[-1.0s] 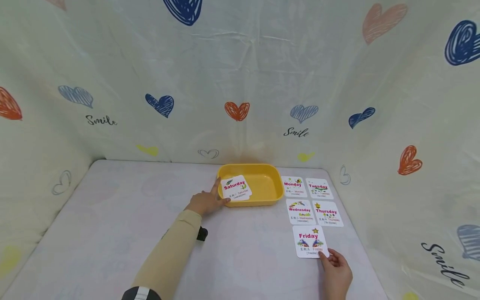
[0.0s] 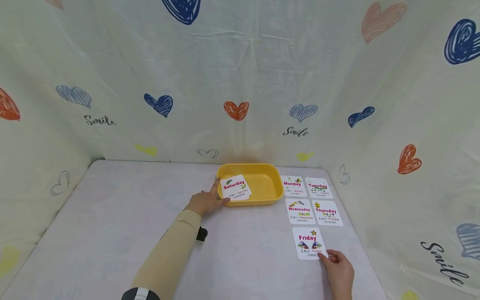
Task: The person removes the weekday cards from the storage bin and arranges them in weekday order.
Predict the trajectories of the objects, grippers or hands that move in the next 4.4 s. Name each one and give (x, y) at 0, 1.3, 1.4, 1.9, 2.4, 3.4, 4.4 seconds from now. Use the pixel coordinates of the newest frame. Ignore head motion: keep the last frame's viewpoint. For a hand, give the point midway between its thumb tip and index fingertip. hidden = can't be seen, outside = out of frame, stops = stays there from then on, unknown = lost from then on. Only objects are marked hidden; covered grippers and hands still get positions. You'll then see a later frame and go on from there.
right hand: (325, 258) (319, 250) (312, 245) (277, 227) (253, 201) (239, 186) (238, 190)

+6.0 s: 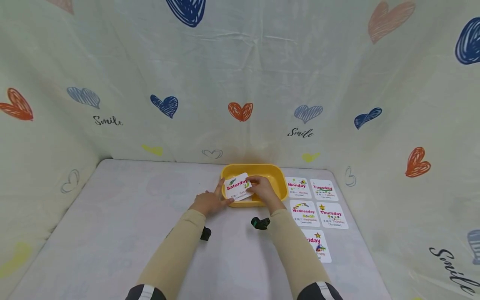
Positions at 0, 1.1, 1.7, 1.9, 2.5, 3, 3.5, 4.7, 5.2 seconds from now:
Saturday card: (239, 186) (254, 180) (277, 190) (286, 197) (307, 217) (322, 226) (337, 237) (348, 247) (347, 247)
right hand: (244, 185) (261, 182) (288, 194) (297, 202) (318, 223) (335, 233) (351, 246) (363, 257) (359, 257)

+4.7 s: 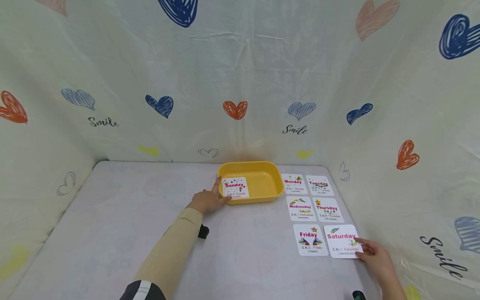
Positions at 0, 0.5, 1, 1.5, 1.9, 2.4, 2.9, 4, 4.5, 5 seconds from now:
right hand: (358, 250) (354, 250) (354, 250) (353, 250) (352, 250) (351, 250) (350, 248) (285, 211) (260, 196) (246, 190)

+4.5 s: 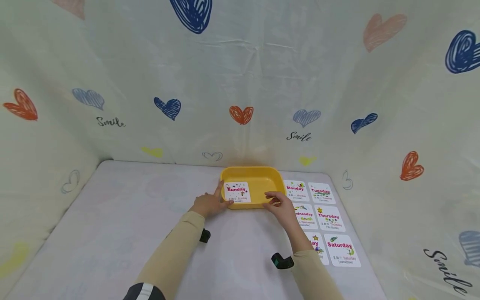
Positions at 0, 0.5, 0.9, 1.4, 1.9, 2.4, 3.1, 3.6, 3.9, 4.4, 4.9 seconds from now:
right hand: (262, 201) (248, 195) (245, 192) (243, 192) stops

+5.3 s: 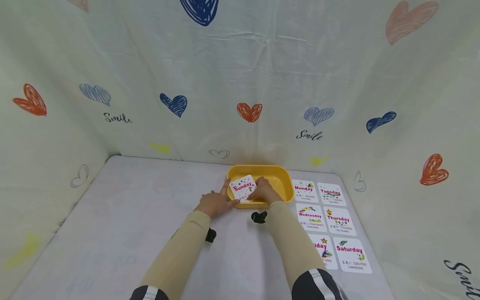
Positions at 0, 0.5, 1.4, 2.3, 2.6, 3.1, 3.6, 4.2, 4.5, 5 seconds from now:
Sunday card: (244, 188) (245, 188) (259, 182) (284, 217) (294, 233) (316, 258) (326, 275) (329, 286) (329, 288) (331, 291)
left hand: (230, 193) (230, 193) (230, 192) (228, 193) (228, 192) (229, 192) (229, 192) (229, 192) (229, 192) (216, 188)
right hand: (249, 193) (253, 188) (270, 182) (298, 222) (308, 239) (332, 266) (340, 286) (345, 298) outside outside

